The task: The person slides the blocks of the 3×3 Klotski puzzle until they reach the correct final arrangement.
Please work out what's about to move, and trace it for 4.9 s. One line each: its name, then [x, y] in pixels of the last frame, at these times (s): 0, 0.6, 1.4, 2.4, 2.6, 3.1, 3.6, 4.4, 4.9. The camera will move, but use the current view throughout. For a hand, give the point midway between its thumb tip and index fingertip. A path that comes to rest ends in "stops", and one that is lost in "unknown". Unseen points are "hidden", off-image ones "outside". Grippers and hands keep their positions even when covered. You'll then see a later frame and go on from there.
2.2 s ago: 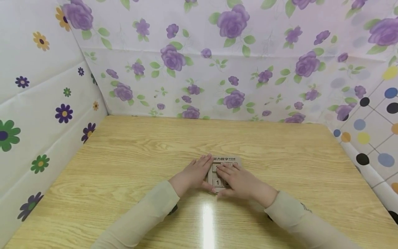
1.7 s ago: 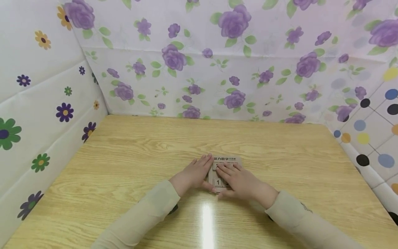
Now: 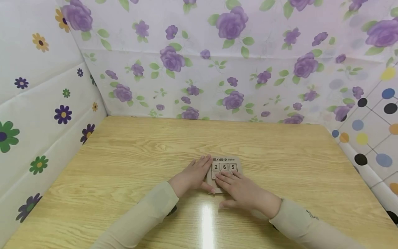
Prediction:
wooden tile numbered 4: hidden hidden hidden hidden hidden [235, 183] [231, 183] [226, 183] [226, 183]

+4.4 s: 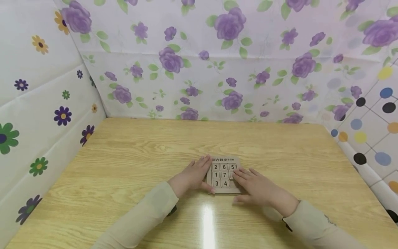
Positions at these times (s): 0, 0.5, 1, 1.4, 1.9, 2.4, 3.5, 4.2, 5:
wooden tile numbered 5: [233, 167] [233, 167] [233, 167] [233, 167] [233, 168] hidden hidden [233, 175] [233, 175]
wooden tile numbered 6: [224, 167] [224, 167] [224, 167] [224, 167] [224, 167] [224, 167] [225, 167] [232, 167] hidden
wooden tile numbered 8: [233, 175] [234, 180] [234, 183] stops

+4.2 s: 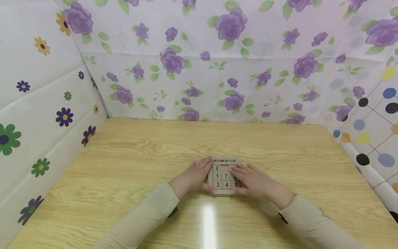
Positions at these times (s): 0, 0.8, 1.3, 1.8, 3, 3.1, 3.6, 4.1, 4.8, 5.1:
wooden tile numbered 1: [217, 176] [217, 176] [217, 176] [217, 176] [217, 171] stops
wooden tile numbered 2: [217, 168] [217, 168] [219, 168] [225, 168] stops
right hand: [228, 179] [217, 180] [217, 180] [223, 180] [215, 183] [214, 181] [216, 187] [222, 194] [219, 199] [218, 199]

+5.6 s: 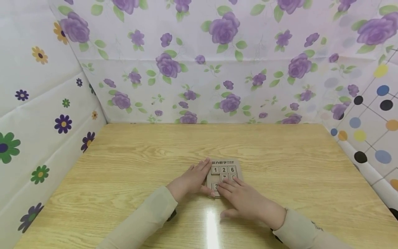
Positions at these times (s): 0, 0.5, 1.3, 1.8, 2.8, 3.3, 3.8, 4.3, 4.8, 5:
wooden tile numbered 4: hidden hidden hidden hidden hidden [225, 185] [225, 181] [225, 177] stops
wooden tile numbered 7: [225, 178] [224, 177] [224, 177] [224, 177] [216, 178] stops
right hand: [216, 198] [212, 188] [220, 190] [220, 188] [215, 191] [221, 195] [224, 194] [218, 195] [217, 199] [221, 198]

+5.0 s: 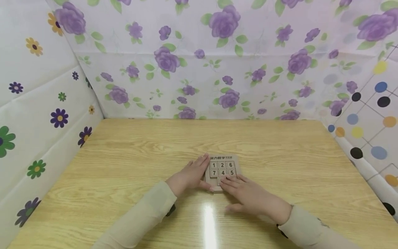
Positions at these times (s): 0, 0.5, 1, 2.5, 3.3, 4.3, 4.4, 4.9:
wooden tile numbered 3: [223, 182] [224, 181] [224, 181] [224, 181] [224, 181] [224, 181] [224, 181] [223, 173]
wooden tile numbered 4: [223, 173] [223, 173] hidden [217, 173] stops
wooden tile numbered 7: [214, 173] [214, 173] [215, 174] [215, 181] stops
right hand: [220, 194] [228, 182] [212, 186] [214, 186] [223, 194] [225, 197] [224, 197] [223, 189]

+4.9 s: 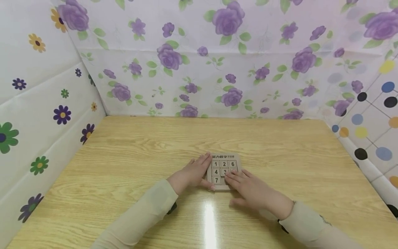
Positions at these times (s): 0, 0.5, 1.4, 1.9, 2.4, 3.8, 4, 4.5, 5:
wooden tile numbered 7: [216, 181] [216, 180] [225, 180] hidden hidden [225, 180] stops
right hand: [224, 188] [216, 193] [226, 191] [214, 186] unknown

